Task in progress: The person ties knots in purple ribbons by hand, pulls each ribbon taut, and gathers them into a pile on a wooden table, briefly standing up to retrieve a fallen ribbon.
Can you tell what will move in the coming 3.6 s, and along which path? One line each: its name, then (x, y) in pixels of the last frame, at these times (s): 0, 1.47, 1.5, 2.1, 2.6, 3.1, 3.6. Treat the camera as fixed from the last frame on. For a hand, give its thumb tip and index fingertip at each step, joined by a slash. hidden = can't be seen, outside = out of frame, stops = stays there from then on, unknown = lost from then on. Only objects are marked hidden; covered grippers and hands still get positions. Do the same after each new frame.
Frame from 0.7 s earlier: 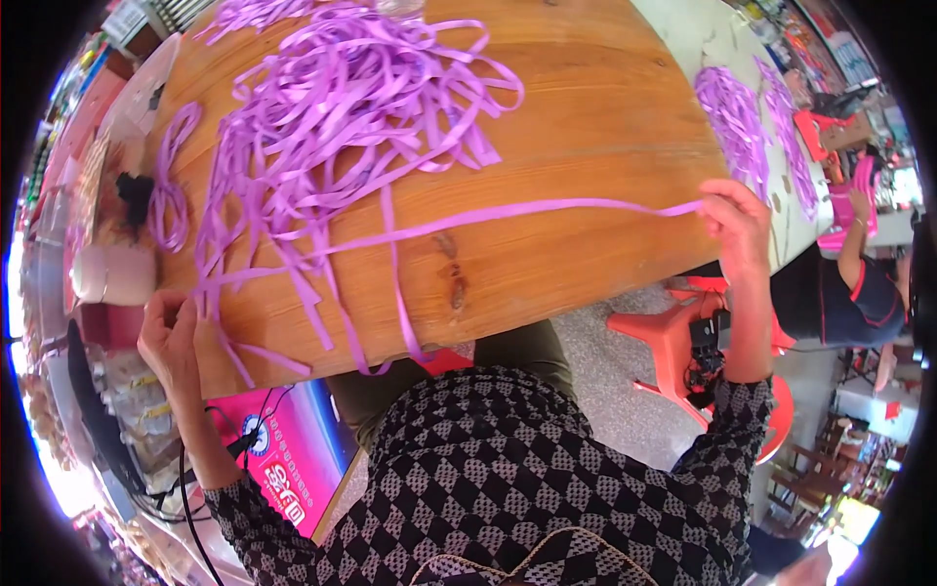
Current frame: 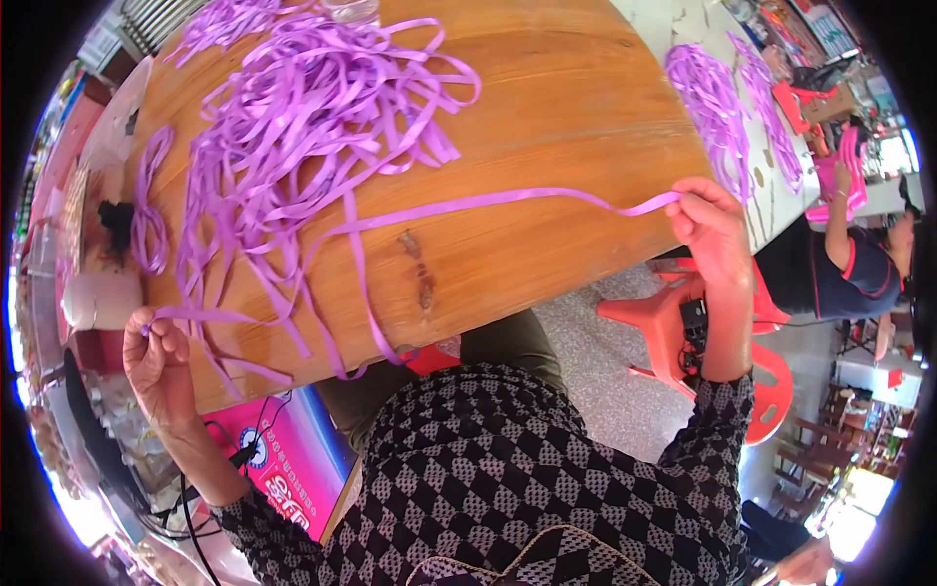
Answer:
purple ribbon: (432, 209) (299, 304) (300, 304) (384, 265) (393, 248) (384, 264) (337, 280)
left hand: (153, 339)/(147, 314) (142, 339)/(140, 326) (140, 339)/(138, 326) (173, 321)/(184, 318) (124, 354)/(138, 353) (76, 391)/(79, 387) (107, 356)/(108, 340)
right hand: (686, 198)/(676, 186) (488, 173)/(469, 126) (430, 204)/(406, 150) (291, 350)/(283, 353) (309, 364)/(307, 359) (502, 242)/(509, 234) (571, 235)/(571, 226)

